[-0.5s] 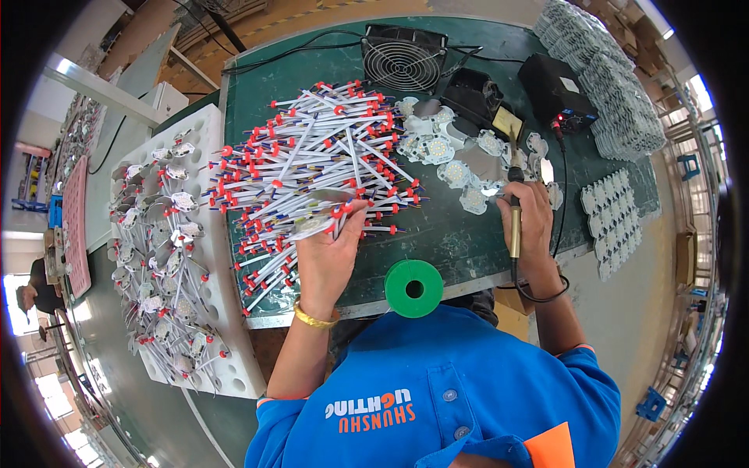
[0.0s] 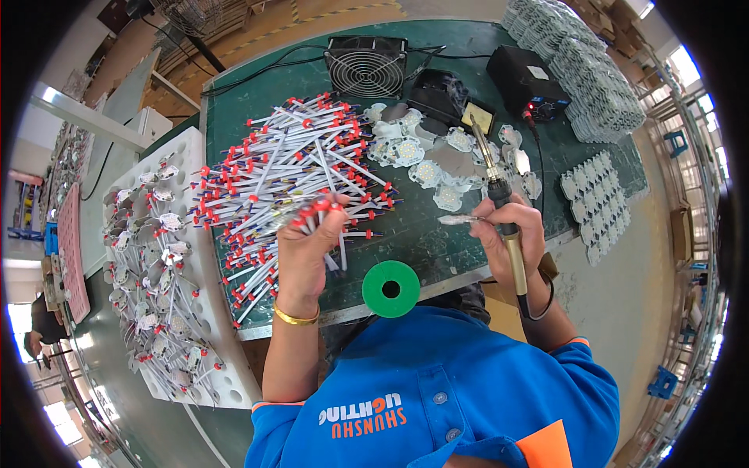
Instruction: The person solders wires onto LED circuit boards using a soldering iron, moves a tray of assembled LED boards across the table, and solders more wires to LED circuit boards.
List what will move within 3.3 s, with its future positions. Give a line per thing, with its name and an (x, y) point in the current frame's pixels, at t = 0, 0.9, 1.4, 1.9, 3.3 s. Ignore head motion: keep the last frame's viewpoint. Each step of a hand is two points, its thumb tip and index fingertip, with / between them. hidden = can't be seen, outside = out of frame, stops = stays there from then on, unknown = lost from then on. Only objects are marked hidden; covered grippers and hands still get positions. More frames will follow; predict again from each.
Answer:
soldering iron with gold handle: (504, 211) (428, 218) (445, 192) (431, 196) (411, 220)
bunch of white wires with red caps: (311, 215) (335, 234) (338, 228) (340, 229) (329, 238)
white LED circuit board: (458, 219) (388, 239) (403, 192) (389, 200) (369, 217)
left hand: (331, 211)/(338, 202) (371, 238)/(370, 220) (366, 230)/(375, 221) (367, 233)/(375, 222) (368, 241)/(361, 241)
right hand: (472, 221)/(493, 210) (406, 240)/(411, 211) (413, 208)/(431, 182) (401, 210)/(422, 186) (391, 226)/(398, 210)

